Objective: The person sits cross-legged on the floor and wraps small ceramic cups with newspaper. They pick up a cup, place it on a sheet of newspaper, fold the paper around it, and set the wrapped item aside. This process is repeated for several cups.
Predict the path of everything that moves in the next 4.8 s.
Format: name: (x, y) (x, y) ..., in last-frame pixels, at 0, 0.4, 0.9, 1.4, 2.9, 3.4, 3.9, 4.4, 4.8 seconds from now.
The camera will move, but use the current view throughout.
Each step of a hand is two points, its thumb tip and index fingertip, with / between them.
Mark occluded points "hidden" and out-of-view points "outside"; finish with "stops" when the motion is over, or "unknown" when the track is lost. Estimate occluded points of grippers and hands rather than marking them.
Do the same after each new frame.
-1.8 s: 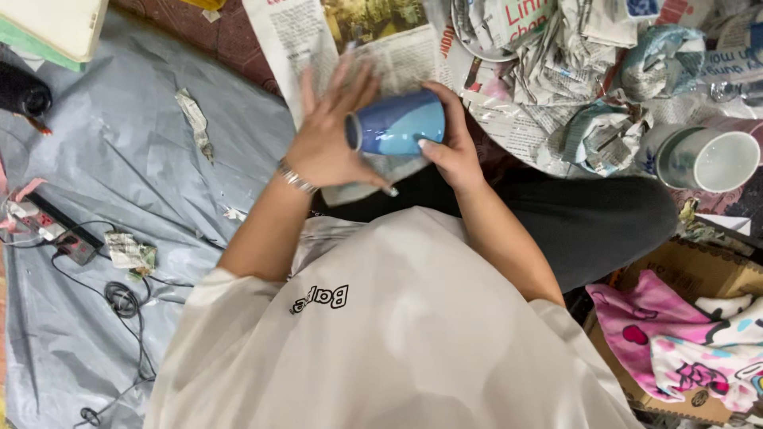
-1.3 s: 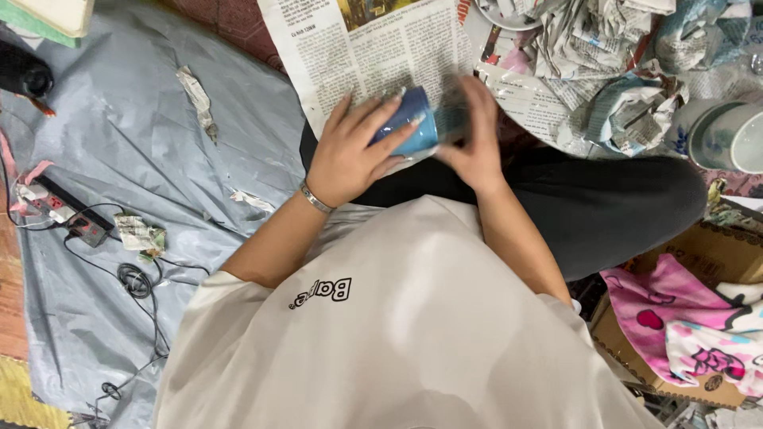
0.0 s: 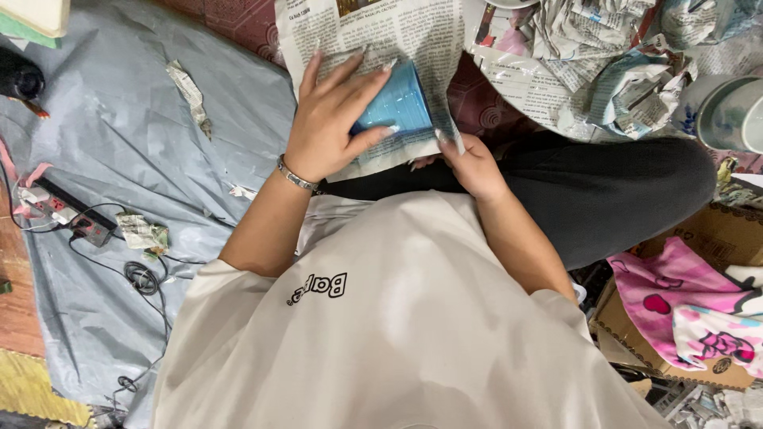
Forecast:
blue ceramic cup: (391, 105) (400, 92) (396, 128) (403, 108) (422, 83) (423, 75) (410, 76) (421, 94) (430, 109)
newspaper sheet with red headline and yellow photo: (376, 54) (364, 52) (367, 59) (369, 43) (400, 53) (399, 54) (392, 42) (371, 91) (368, 88)
left hand: (395, 134)/(389, 71) (399, 99)/(398, 54) (395, 115)/(393, 97) (395, 172)/(394, 103) (398, 83)/(390, 75) (398, 71)/(383, 75) (391, 82)/(377, 84) (359, 132)/(351, 97) (387, 175)/(383, 106)
right hand: (437, 142)/(422, 146) (421, 150)/(417, 135) (410, 155)/(404, 103) (403, 146)/(395, 80) (445, 134)/(477, 102) (476, 104)/(502, 82) (405, 137)/(409, 79) (398, 170)/(395, 114) (406, 166)/(396, 94)

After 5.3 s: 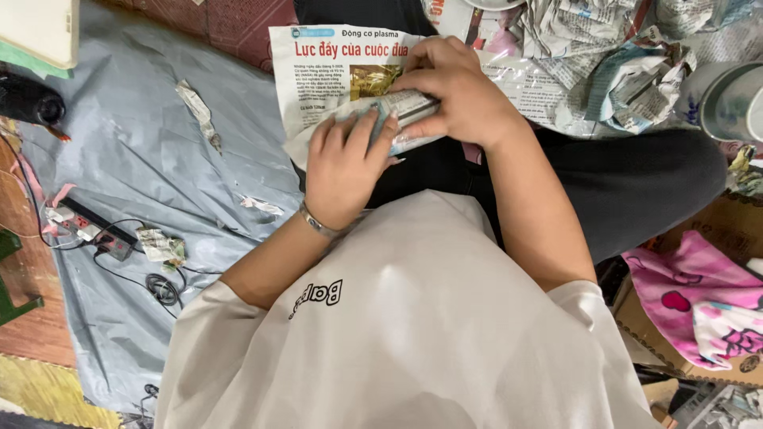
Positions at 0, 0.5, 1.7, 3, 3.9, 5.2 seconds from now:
newspaper sheet with red headline and yellow photo: (358, 95) (368, 81) (394, 93) (495, 115) (485, 123) (493, 126)
left hand: (394, 162)/(394, 115) (386, 126)/(370, 71) (374, 91)/(375, 60) (483, 129)/(485, 68) (487, 163)/(491, 83) (496, 159)/(497, 93)
right hand: (403, 142)/(396, 87) (409, 151)/(405, 91) (401, 143)/(409, 72) (517, 111)/(531, 81) (483, 154)/(502, 144) (496, 151)/(512, 117)

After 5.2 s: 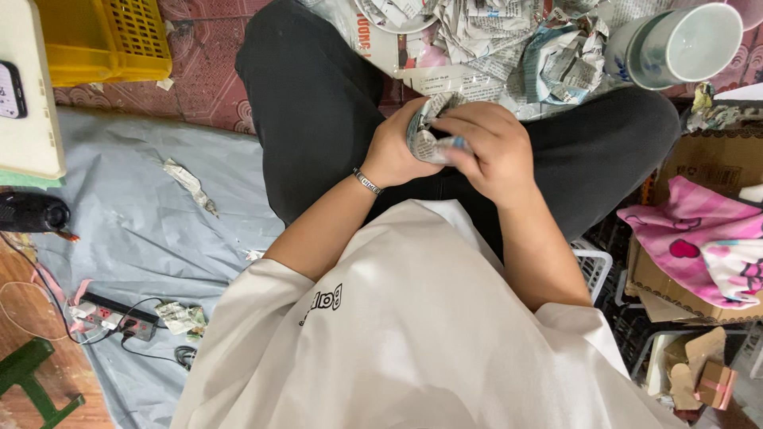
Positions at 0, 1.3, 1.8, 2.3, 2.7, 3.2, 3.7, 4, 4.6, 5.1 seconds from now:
newspaper sheet with red headline and yellow photo: (432, 131) (441, 137) (435, 131) (431, 132) (426, 133) (437, 136) (436, 117) (440, 73) (366, 97) (315, 132)
left hand: (450, 159)/(432, 99) (446, 161)/(445, 113) (450, 159)/(438, 102) (449, 154)/(434, 102) (448, 156)/(431, 107) (445, 160)/(436, 107) (435, 152)/(417, 89) (450, 187)/(411, 99) (362, 114)/(379, 61) (334, 134)/(299, 96)
right hand: (435, 154)/(438, 120) (420, 152)/(455, 158) (428, 145)/(457, 123) (416, 142)/(415, 104) (433, 129)/(422, 98) (431, 146)/(427, 130) (443, 132)/(446, 91) (480, 110)/(496, 78) (364, 172)/(391, 171) (351, 158)/(350, 96)

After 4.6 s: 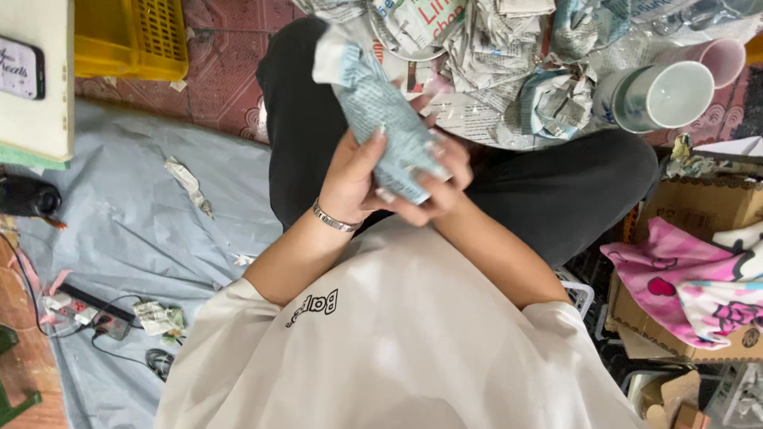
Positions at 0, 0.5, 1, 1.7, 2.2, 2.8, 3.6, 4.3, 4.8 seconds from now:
newspaper sheet with red headline and yellow photo: (379, 117) (327, 144) (320, 150) (325, 153) (323, 151) (332, 151) (316, 157) (308, 150) (311, 147)
left hand: (374, 131)/(394, 87) (343, 148)/(316, 110) (357, 165)/(327, 123) (353, 166)/(327, 119) (354, 145)/(310, 125) (356, 183)/(336, 122) (315, 134)/(323, 108) (289, 129)/(317, 99) (291, 140)/(298, 111)
right hand: (369, 184)/(395, 185) (358, 171)/(363, 115) (322, 164)/(296, 95) (330, 188)/(317, 141) (315, 152)/(307, 134) (337, 137)/(322, 110) (303, 178)/(280, 147) (301, 159)/(286, 135) (298, 151)/(289, 130)

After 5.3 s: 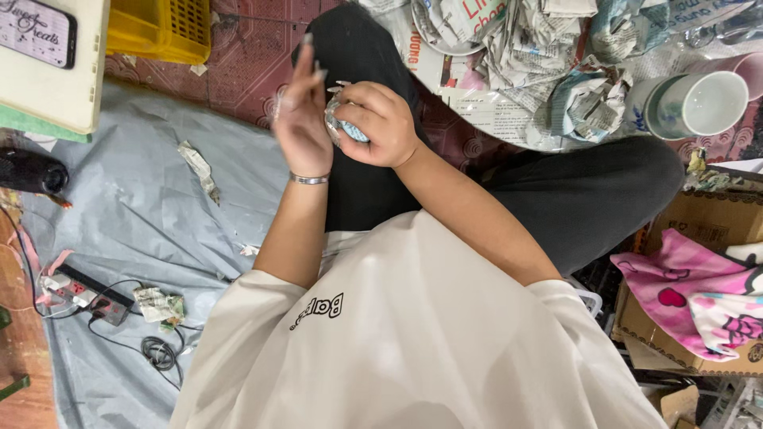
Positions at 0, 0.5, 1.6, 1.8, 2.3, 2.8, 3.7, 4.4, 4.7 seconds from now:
newspaper sheet with red headline and yellow photo: (346, 123) (347, 124) (465, 119) (487, 57) outside outside hidden outside outside
left hand: (279, 97)/(314, 64) (276, 110)/(295, 125) (481, 137)/(448, 83) (483, 87)/(464, 28) outside outside outside outside (474, 36)/outside
right hand: (335, 128)/(337, 110) (339, 129)/(341, 112) (523, 93)/(496, 70) (534, 102)/(560, 54) (519, 101)/(531, 68) (503, 114)/(502, 90) (494, 119)/(494, 97) (516, 117)/(520, 88) (515, 115)/(520, 87)

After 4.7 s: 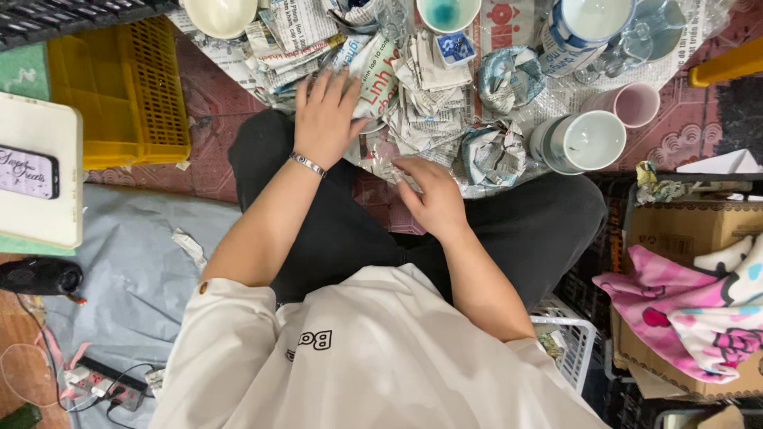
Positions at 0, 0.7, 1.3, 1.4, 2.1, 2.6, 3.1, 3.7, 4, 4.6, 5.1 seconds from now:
folded crumpled newspaper sheet with blue patch: (303, 24) (302, 34) (397, 158) (404, 159) (372, 164) (391, 152) (385, 175) (399, 171) (366, 177) (357, 218) (305, 185)
left hand: (365, 119)/(356, 76) (302, 65)/(304, 36) (359, 161)/(352, 136) (361, 160)/(355, 131) (372, 160)/(375, 142) (354, 150)/(365, 156) (366, 158)/(369, 157) (368, 190)/(371, 183) (353, 178)/(348, 171) (316, 219)/(305, 204) (256, 215)/(259, 207)
right hand: (402, 180)/(399, 159) (402, 174)/(397, 157) (389, 185)/(393, 166) (397, 180)/(397, 166) (376, 211)/(390, 140) (427, 152)/(448, 122) (395, 183)/(403, 157) (446, 148)/(449, 148) (429, 167)/(437, 151) (397, 193)/(396, 182) (353, 172)/(326, 172)

